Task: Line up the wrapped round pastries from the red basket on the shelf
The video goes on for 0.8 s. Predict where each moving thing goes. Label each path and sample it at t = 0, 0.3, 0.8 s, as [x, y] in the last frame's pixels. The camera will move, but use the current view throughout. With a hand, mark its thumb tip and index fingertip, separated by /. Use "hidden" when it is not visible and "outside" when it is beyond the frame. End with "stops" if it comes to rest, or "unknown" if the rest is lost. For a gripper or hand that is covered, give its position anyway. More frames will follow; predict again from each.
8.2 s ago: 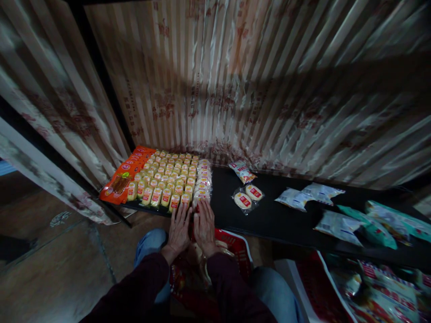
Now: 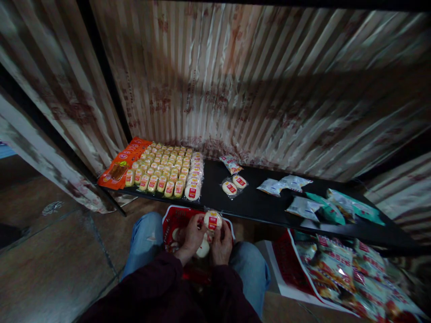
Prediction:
wrapped round pastry with red label: [213, 222] [215, 215] [216, 202]
left hand: [204, 225]/[206, 218] [204, 221]/[208, 212] [206, 210]/[210, 201]
right hand: [219, 227]/[220, 220] [221, 221]/[222, 216] [223, 208]/[225, 204]

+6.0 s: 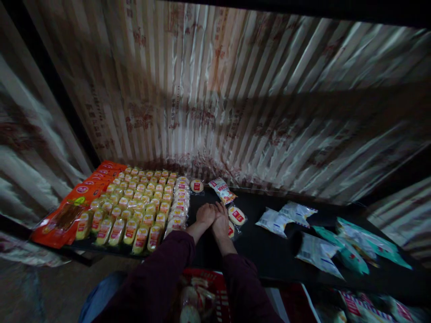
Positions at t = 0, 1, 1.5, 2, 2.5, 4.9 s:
wrapped round pastry with red label: hidden [216, 252] [210, 263] [208, 273] [201, 289] [178, 310]

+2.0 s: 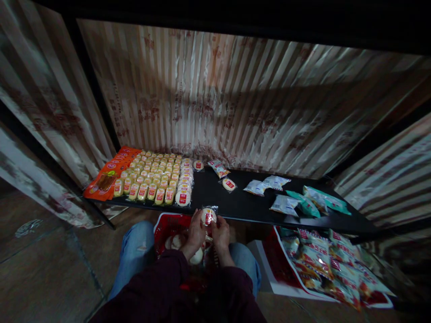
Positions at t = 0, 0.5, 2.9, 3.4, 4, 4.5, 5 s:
wrapped round pastry with red label: [209, 216] [205, 223] [189, 236] [190, 237] [196, 238] [202, 234] [208, 226]
left hand: [201, 224]/[203, 211] [197, 227]/[200, 215] [184, 227]/[191, 230] [188, 234]/[192, 237] [196, 242]/[193, 234] [198, 235]/[194, 231] [202, 228]/[199, 223]
right hand: [214, 220]/[216, 216] [210, 226]/[212, 225] [199, 240]/[197, 233] [188, 242]/[192, 235] [201, 235]/[197, 235] [210, 235]/[210, 230] [216, 228]/[217, 224]

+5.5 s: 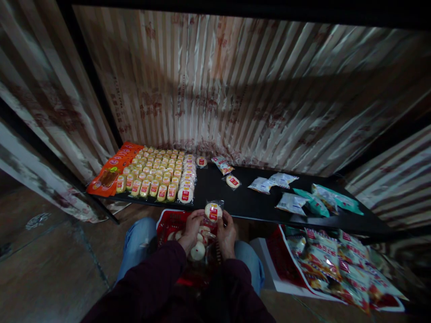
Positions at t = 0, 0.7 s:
wrapped round pastry with red label: [213, 213] [213, 197]
left hand: [205, 219]/[205, 212] [204, 201]/[208, 197]
right hand: [221, 217]/[223, 212] [219, 201]/[220, 197]

